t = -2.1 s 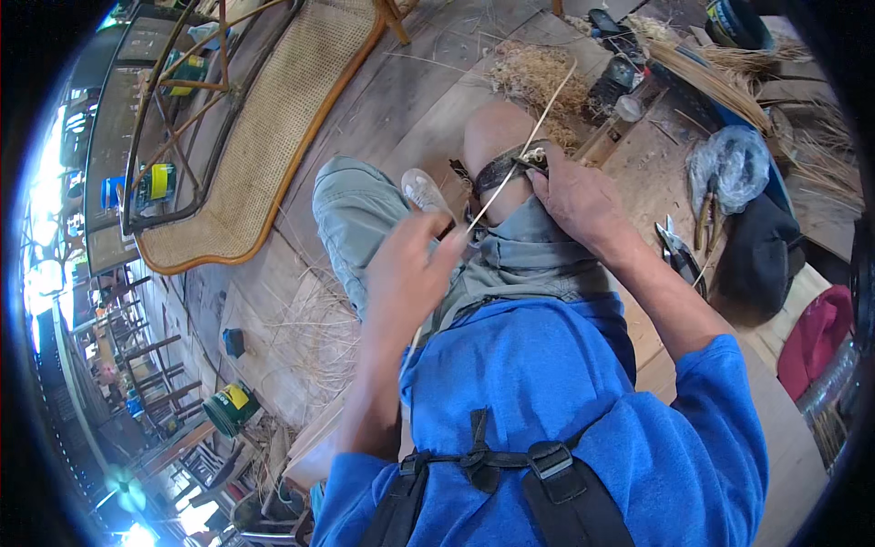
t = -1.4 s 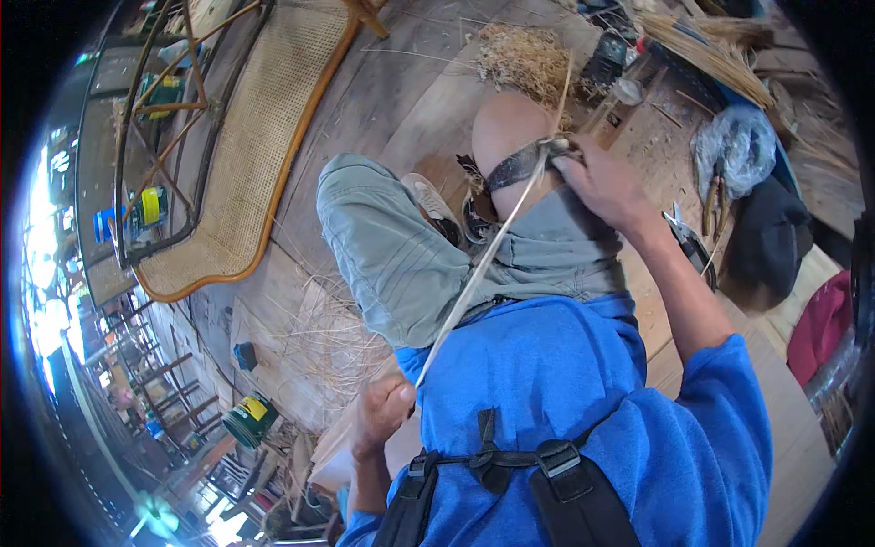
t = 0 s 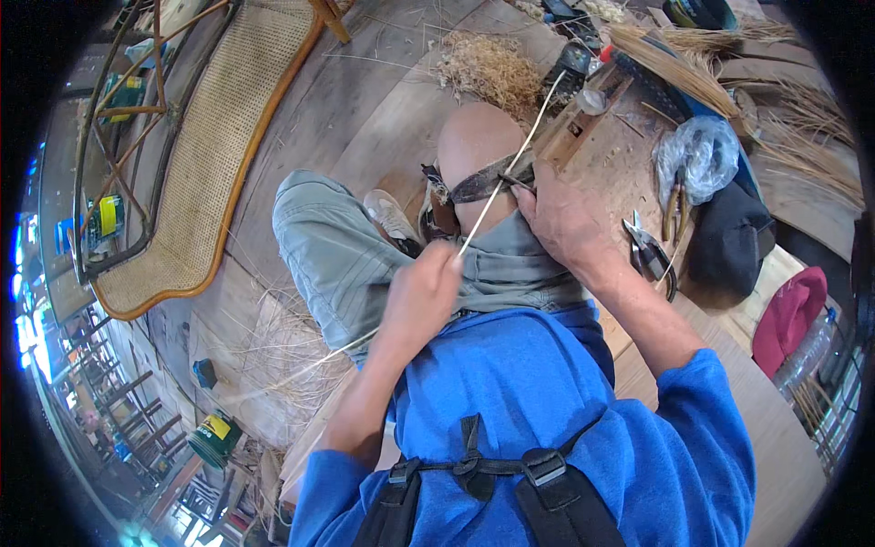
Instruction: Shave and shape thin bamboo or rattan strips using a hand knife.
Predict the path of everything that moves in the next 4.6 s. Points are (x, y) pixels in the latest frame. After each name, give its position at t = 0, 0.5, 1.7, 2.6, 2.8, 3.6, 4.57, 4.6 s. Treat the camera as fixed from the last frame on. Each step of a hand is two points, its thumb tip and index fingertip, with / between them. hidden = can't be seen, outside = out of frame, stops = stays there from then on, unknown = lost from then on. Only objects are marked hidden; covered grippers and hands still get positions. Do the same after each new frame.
long thin rattan strip: (479, 223) (469, 262) (428, 279) (389, 214) (367, 247) (326, 314) (264, 235) (262, 239)
dark-handled knife: (520, 185) (521, 176) (539, 171) (623, 141) (569, 145) (641, 166) (516, 106) (512, 111)
left hand: (454, 258)/(454, 260) (375, 394)/(371, 388) (339, 421)/(330, 437) (259, 338)/(255, 328) (216, 410)/(221, 407) (343, 347)/(342, 347) (297, 282)/(282, 275) (298, 284)/(283, 277)
right hand: (524, 190)/(543, 180) (525, 184)/(545, 176) (542, 180)/(559, 178) (630, 78)/(612, 81) (537, 100)/(523, 89) (630, 118)/(630, 126) (506, 106)/(511, 117) (503, 109)/(511, 121)

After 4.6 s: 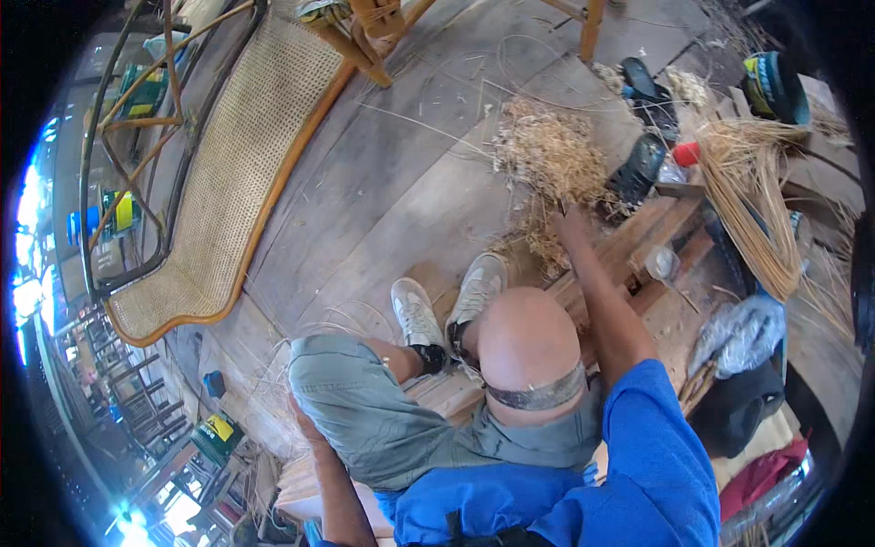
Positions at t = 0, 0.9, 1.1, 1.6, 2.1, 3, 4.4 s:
long thin rattan strip: (280, 350) (381, 338) (515, 426) (524, 353) (508, 386) (403, 406) (477, 399)
dark-handled knife: (561, 208) (520, 421) (585, 428) (627, 420) (565, 404) (484, 450) (664, 332)
left hand: (318, 389)/(303, 378) (428, 421)/(426, 405) (486, 434)/(491, 416) (479, 392)/(495, 385) (476, 408)/(488, 397) (401, 421)/(405, 411) (363, 439)/(366, 439)
right hand: (551, 207)/(557, 217) (512, 435)/(506, 419) (559, 438)/(552, 426) (661, 389)/(627, 374) (558, 377)/(535, 345) (462, 461)/(481, 454) (684, 279)/(689, 293)

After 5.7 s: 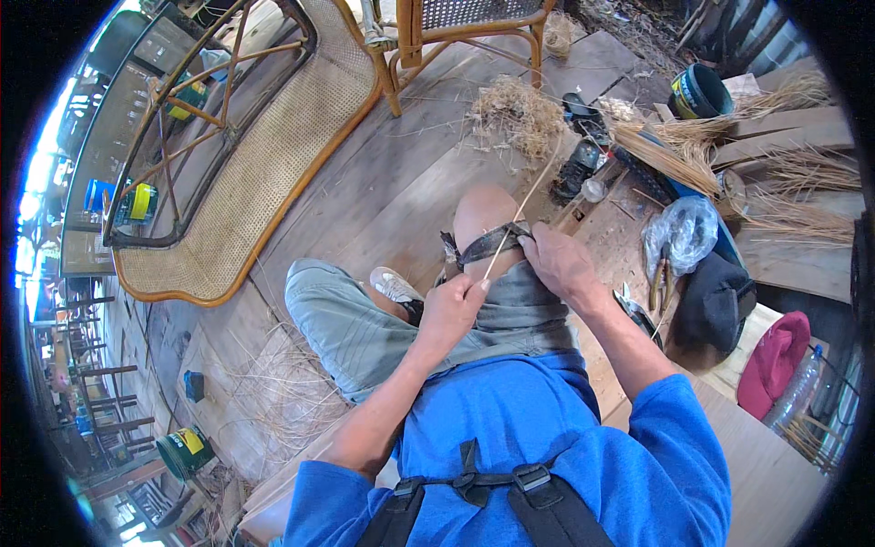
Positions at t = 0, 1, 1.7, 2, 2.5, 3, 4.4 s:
long thin rattan strip: (506, 237) (458, 303) (449, 313) (450, 306) (484, 286) (453, 317) (431, 339)
left hand: (484, 281)/(473, 293) (391, 345)/(385, 345) (371, 435)/(358, 449) (352, 418)/(342, 416) (495, 253)/(475, 265) (353, 445)/(341, 459) (327, 461)/(325, 478)

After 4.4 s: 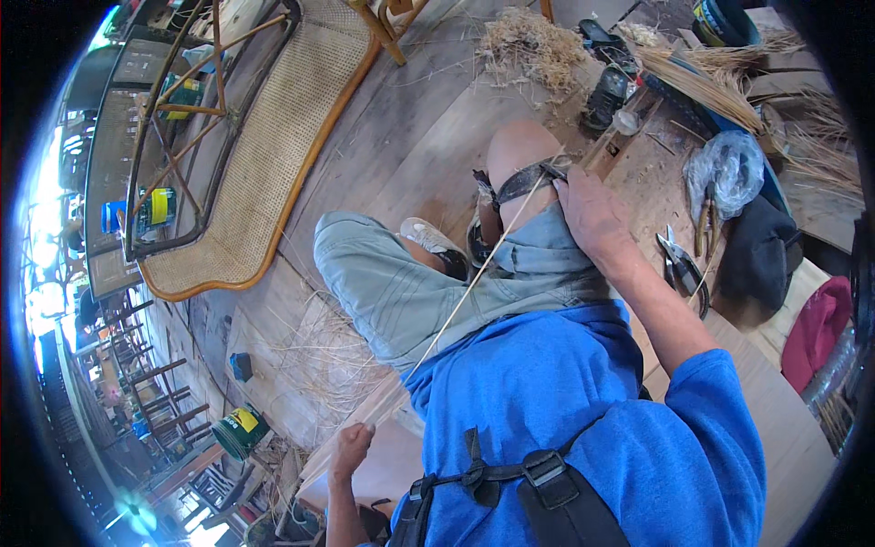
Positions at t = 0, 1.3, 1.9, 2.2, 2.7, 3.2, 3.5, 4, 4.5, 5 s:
long thin rattan strip: (468, 291) (541, 195) (486, 190) (472, 201) (479, 200) (484, 254) (470, 230) (499, 222) (451, 225) (452, 215)
dark-handled knife: (558, 174) (607, 158) (517, 266) (521, 271) (515, 264) (565, 205) (562, 192) (543, 214) (546, 226) (499, 276)
left hand: (370, 428)/(369, 444) (506, 225)/(509, 219) (447, 239)/(450, 239) (443, 240)/(444, 238) (459, 244)/(461, 240) (443, 326)/(451, 328) (449, 291)/(441, 284) (477, 268)/(482, 267) (441, 272)/(443, 269) (457, 253)/(460, 247)
right hand: (559, 184)/(573, 184) (598, 116)/(594, 120) (478, 244)/(471, 239) (475, 245)/(470, 237) (473, 237)/(469, 235) (532, 178)/(534, 183) (524, 164)/(522, 162) (521, 192)/(521, 197) (513, 192)/(511, 192) (470, 246)/(465, 232)

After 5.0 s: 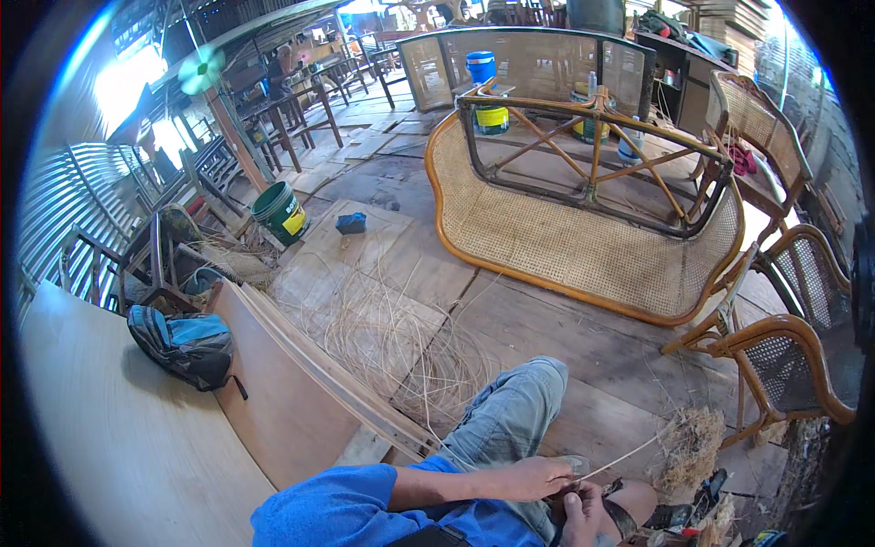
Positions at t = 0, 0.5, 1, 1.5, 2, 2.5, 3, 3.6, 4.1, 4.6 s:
long thin rattan strip: (595, 473) (600, 488) (557, 491) (583, 383) (634, 495) (604, 444) hidden hidden hidden hidden
dark-handled knife: (562, 517) (561, 517) (590, 516) (650, 529) (674, 512) (692, 497) (670, 465) (654, 468) (647, 472) (644, 471)
left hand: (567, 483)/(566, 480) (563, 485)/(564, 482) (510, 491)/(505, 492) (551, 380)/(555, 375) (605, 531)/(596, 533) (575, 409)/(578, 422) outside outside outside outside
right hand: (583, 496)/(583, 484) (571, 493)/(571, 482) (608, 493)/(602, 491) (682, 510)/(667, 508) (662, 472)/(646, 472) (686, 484)/(679, 480) (701, 445)/(698, 446) (695, 447)/(692, 450) (693, 449)/(690, 454) (681, 444)/(678, 450)

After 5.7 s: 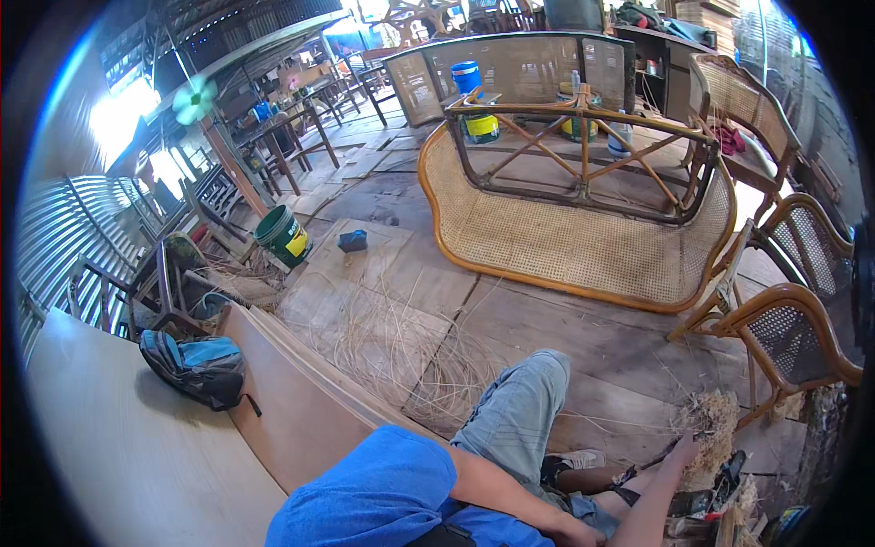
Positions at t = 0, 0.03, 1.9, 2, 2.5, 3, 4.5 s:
long thin rattan strip: hidden hidden (634, 462) (641, 489) (623, 504) (653, 492) (631, 491)
dark-handled knife: (659, 455) (659, 457) (756, 526) (706, 545) (642, 538) (633, 528) (627, 503)
left hand: outside outside (587, 459)/(579, 465) (610, 491)/(604, 496) (620, 503)/(612, 508) (650, 498)/(643, 506) (613, 492)/(596, 494)
right hand: (690, 427)/(686, 437) (691, 426)/(686, 435) (750, 535)/(752, 532) (723, 537)/(726, 534) (644, 525)/(639, 528) (632, 520)/(639, 515) (629, 507)/(630, 514)

